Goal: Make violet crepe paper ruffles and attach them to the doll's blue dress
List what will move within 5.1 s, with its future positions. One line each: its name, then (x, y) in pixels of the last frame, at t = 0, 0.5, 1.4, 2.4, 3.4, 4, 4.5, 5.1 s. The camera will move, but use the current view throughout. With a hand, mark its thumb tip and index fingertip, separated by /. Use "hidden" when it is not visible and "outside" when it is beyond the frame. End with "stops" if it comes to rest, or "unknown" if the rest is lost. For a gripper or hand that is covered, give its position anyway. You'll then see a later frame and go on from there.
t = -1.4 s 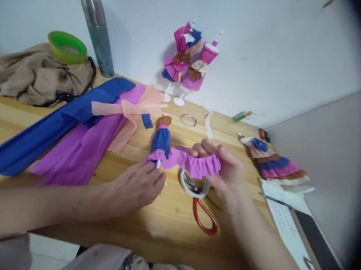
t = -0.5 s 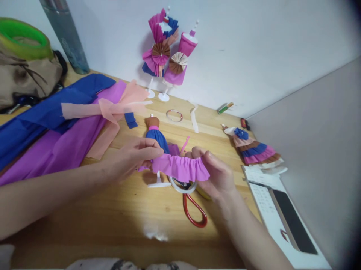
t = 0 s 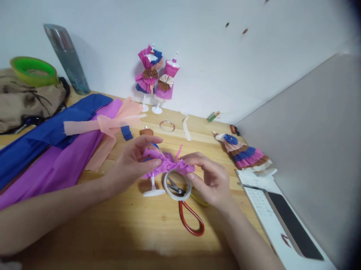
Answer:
violet crepe paper ruffle: (168, 164) (169, 163) (163, 164) (162, 167) (162, 165) (163, 167) (162, 167) (158, 169)
left hand: (165, 164)/(162, 143) (166, 168)/(164, 161) (167, 171)/(164, 172) (166, 173)/(166, 171) (166, 169)/(170, 161) (161, 158)/(158, 161) (162, 161)/(158, 164) (166, 159)/(159, 162)
right hand: (187, 173)/(184, 167) (189, 170)/(184, 164) (175, 170)/(172, 152) (165, 175)/(167, 165) (169, 160)/(167, 165) (168, 160)/(169, 167) (165, 159)/(168, 167) (164, 162)/(166, 168)

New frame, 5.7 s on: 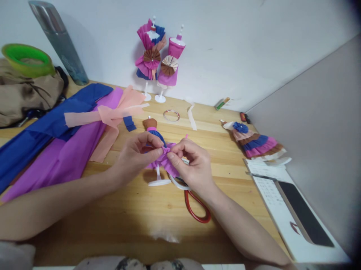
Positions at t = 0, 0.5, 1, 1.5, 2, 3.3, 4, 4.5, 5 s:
violet crepe paper ruffle: (163, 159) (167, 159) (167, 159) (167, 160) (167, 162) (168, 159) (184, 156) (180, 158) (175, 160)
right hand: (169, 151)/(172, 159) (168, 151)/(171, 159) (171, 152)/(172, 159) (170, 154)/(172, 162) (171, 156)/(172, 164) (181, 151)/(184, 160) (177, 146)/(180, 149) (171, 151)/(175, 152) (164, 155)/(173, 155)

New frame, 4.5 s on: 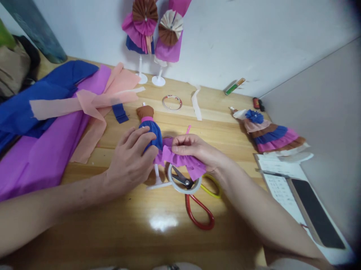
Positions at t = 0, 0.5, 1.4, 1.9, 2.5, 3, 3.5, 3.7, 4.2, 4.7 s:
violet crepe paper ruffle: (180, 160) (173, 162) (172, 159) (175, 160) (176, 157) (171, 155) (147, 159) (139, 160) (131, 162) (130, 159)
doll mannequin in blue dress: (151, 137) (151, 137) (152, 136) (154, 136) (155, 135) (156, 135) (141, 136) (133, 135) (130, 137) (129, 140)
left hand: (153, 153)/(153, 156) (152, 153)/(152, 158) (151, 152)/(152, 158) (156, 153)/(161, 154) (156, 156)/(161, 152) (149, 147)/(154, 150) (129, 144)/(133, 147) (119, 144)/(128, 147) (108, 146)/(121, 132) (102, 185)/(117, 188)
right hand: (169, 152)/(174, 152) (160, 155)/(171, 155) (161, 153)/(170, 154) (162, 152)/(171, 153) (160, 145)/(172, 148) (154, 140)/(161, 144) (140, 147)/(144, 150) (132, 150)/(138, 150) (124, 150)/(131, 154) (126, 146)/(132, 149)

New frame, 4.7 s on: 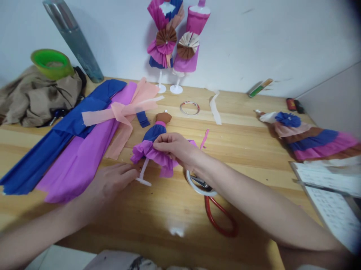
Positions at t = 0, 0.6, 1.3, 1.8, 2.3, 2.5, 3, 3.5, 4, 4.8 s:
violet crepe paper ruffle: (153, 156) (157, 164) (156, 167) (162, 161) (148, 169) (148, 166) (148, 161) (151, 159) stops
doll mannequin in blue dress: (154, 139) (160, 143) (157, 151) (156, 148) (152, 153) (149, 154) (149, 158) (147, 158) (147, 160) (147, 157)
left hand: (131, 176)/(142, 181) (143, 188)/(147, 190) (132, 201)/(139, 207) (144, 195)/(136, 195) (129, 190)/(139, 189) (134, 178)/(142, 183) (134, 167)/(135, 159) (134, 160)/(140, 158) (133, 155)/(139, 159) (135, 150)/(137, 154)
right hand: (150, 145)/(155, 148) (155, 154)/(157, 159) (155, 157)/(157, 160) (158, 149)/(160, 156) (144, 155)/(145, 161) (144, 154)/(146, 159) (141, 149)/(143, 151) (146, 147)/(144, 150) (146, 150)/(146, 151) (144, 151)/(143, 151)

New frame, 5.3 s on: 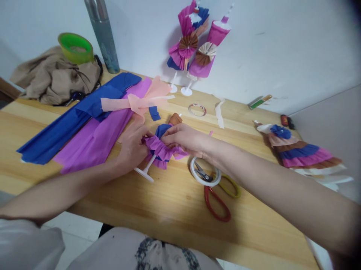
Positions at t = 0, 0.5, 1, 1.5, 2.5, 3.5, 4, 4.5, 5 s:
violet crepe paper ruffle: (161, 149) (161, 150) (161, 146) (157, 144) (154, 133) (152, 125) (151, 122) stops
left hand: (151, 139)/(152, 141) (151, 138)/(151, 141) (153, 139)/(153, 142) (150, 139)/(152, 141) (152, 138)/(150, 135) (148, 133)/(138, 108) (144, 137)/(147, 138) (144, 136)/(153, 128) (145, 135)/(151, 128)
right hand: (160, 142)/(162, 142) (161, 143)/(159, 142) (163, 142)/(161, 141) (164, 147)/(159, 138) (154, 129)/(152, 128) (151, 121)/(152, 120) (153, 119)/(152, 118) (152, 119)/(151, 117) (153, 121)/(153, 119)

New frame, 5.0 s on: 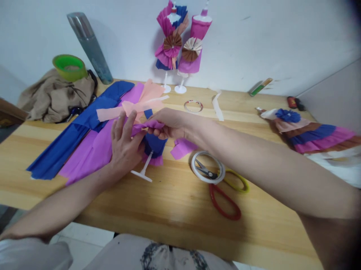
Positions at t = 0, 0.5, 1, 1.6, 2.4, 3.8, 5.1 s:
violet crepe paper ruffle: (147, 125) (158, 130) (172, 135) (169, 154) (161, 148) (159, 146) hidden
doll mannequin in blue dress: (155, 143) (161, 146) (164, 147) (165, 149) (163, 149) (162, 150) hidden
left hand: (141, 140)/(146, 132) (148, 141)/(152, 140) (154, 141)/(160, 144) (153, 201)/(169, 191) (165, 167)/(171, 157) (146, 187)/(159, 195) (159, 159)/(156, 158)
right hand: (146, 126)/(144, 124) (156, 127)/(156, 127) (169, 132)/(170, 131) (174, 143)/(173, 144) (162, 143)/(159, 142) (154, 136)/(151, 136) unknown

